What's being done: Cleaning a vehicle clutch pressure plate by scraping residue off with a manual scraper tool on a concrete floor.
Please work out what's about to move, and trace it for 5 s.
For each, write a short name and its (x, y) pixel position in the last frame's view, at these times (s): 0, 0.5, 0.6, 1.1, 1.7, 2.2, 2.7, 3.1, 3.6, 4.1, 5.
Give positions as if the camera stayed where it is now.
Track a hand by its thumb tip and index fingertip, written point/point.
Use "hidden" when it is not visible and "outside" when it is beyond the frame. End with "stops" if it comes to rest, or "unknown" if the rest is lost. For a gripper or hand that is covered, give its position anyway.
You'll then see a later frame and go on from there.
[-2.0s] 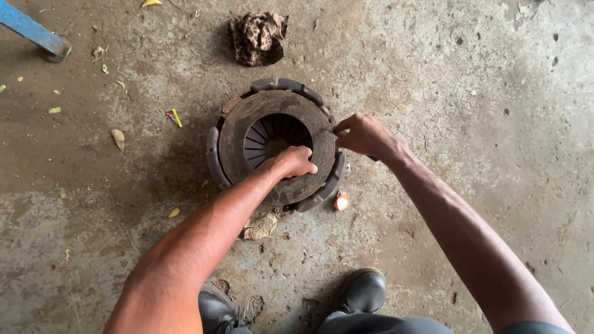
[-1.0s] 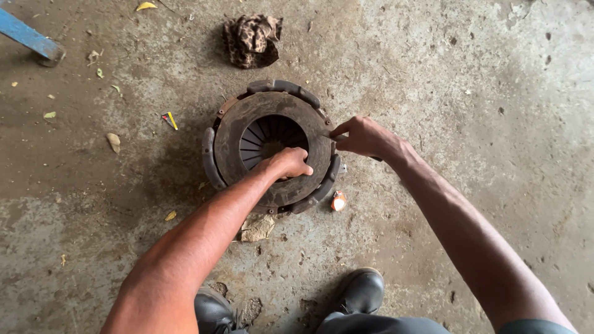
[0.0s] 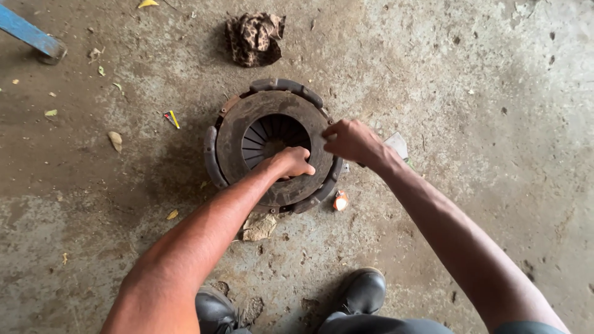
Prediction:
left hand: (312, 173)/(305, 166) (312, 171)/(303, 164) (312, 172)/(305, 163) (313, 171)/(304, 164) (313, 170)/(304, 162) (313, 172)/(305, 162) (312, 172)/(305, 162) (312, 173)/(304, 164) (310, 172)/(303, 161) (311, 171)/(303, 162) (289, 160)/(297, 161)
right hand: (329, 145)/(322, 137) (323, 149)/(315, 137) (323, 149)/(315, 136) (327, 150)/(316, 139) (326, 155)/(317, 142) (325, 148)/(316, 139) (323, 144)/(320, 145) (323, 140)/(315, 140) (325, 151)/(312, 133) (325, 159)/(313, 147) (335, 178)/(322, 182)

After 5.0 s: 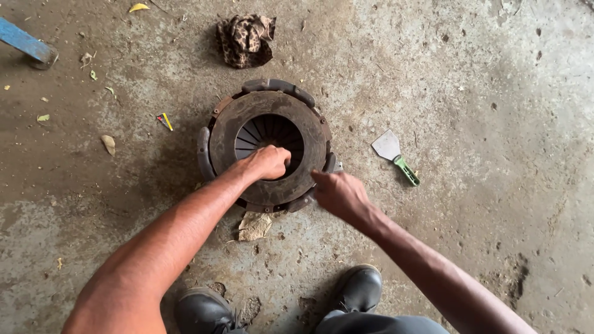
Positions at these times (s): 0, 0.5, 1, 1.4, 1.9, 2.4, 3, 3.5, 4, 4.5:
flat metal scraper blade: hidden hidden (339, 173) (337, 167) (341, 176) (344, 167) (344, 174) (339, 177) (364, 170) (353, 164)
left hand: (278, 162)/(287, 162) (281, 165)/(284, 167) (308, 162)/(298, 157) (311, 172)/(296, 163) (312, 171)/(298, 161) (312, 172)/(298, 162) (315, 168)/(298, 161) (310, 140)/(296, 141) (331, 153)/(324, 155) (316, 121)/(316, 105)
right hand: (322, 179)/(311, 183) (329, 167)/(320, 159) (330, 168)/(324, 161) (328, 160)/(326, 151) (332, 167)/(328, 159) (334, 161)/(329, 152) (345, 166)/(337, 151) (349, 174)/(333, 161) (340, 158)/(341, 156) (333, 145)/(336, 142)

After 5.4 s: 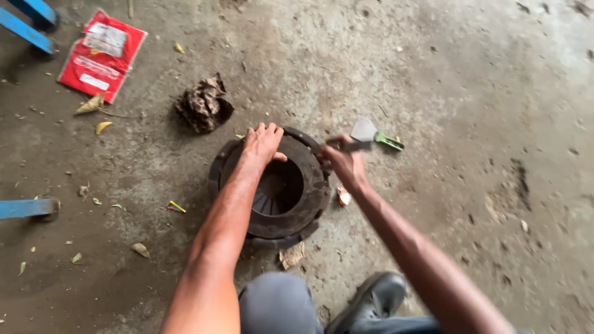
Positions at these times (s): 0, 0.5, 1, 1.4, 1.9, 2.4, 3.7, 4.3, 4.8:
round dark clutch pressure plate: (271, 187) (279, 185) (275, 197) (231, 268) (231, 259) (273, 206) (264, 204) stops
flat metal scraper blade: (343, 148) (363, 177) (354, 181) (295, 265) (276, 238) (383, 149) (321, 171) (321, 185) (322, 192)
left hand: (283, 159)/(276, 130) (296, 155)/(295, 109) (294, 167)/(296, 122) (232, 260)/(231, 216) (241, 241)/(236, 204) (290, 179)/(291, 135) (282, 176)/(286, 132) stops
right hand: (323, 147)/(326, 141) (347, 159)/(345, 158) (341, 163)/(339, 164) (276, 248)/(277, 244) (264, 236)/(268, 223) (363, 141)/(360, 144) (306, 184)/(304, 184) (305, 194)/(307, 195) (306, 198)/(307, 199)

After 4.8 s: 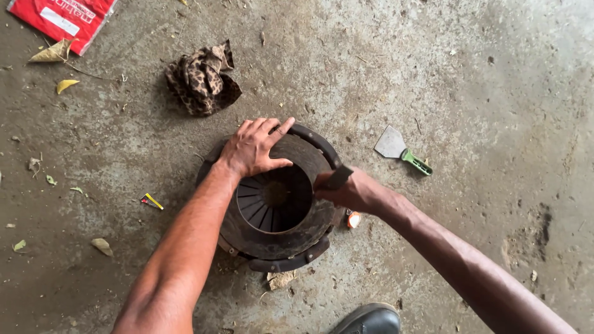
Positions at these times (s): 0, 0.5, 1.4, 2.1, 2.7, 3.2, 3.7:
round dark clutch pressure plate: (271, 197) (271, 197) (250, 191) (277, 199) (275, 210) (278, 201) (278, 197)
flat metal scraper blade: (333, 182) (334, 196) (347, 130) (380, 121) (371, 126) stops
left hand: (289, 166)/(291, 118) (290, 166)/(292, 119) (254, 175)/(254, 130) (293, 167)/(295, 120) (290, 173)/(290, 126) (295, 168)/(294, 119) (296, 168)/(295, 117)
right hand: (317, 189)/(318, 189) (318, 203)/(316, 200) (331, 121)/(321, 123) (381, 126)/(378, 116) (303, 148)/(299, 131) (317, 137)/(308, 130) (309, 145)/(297, 140)

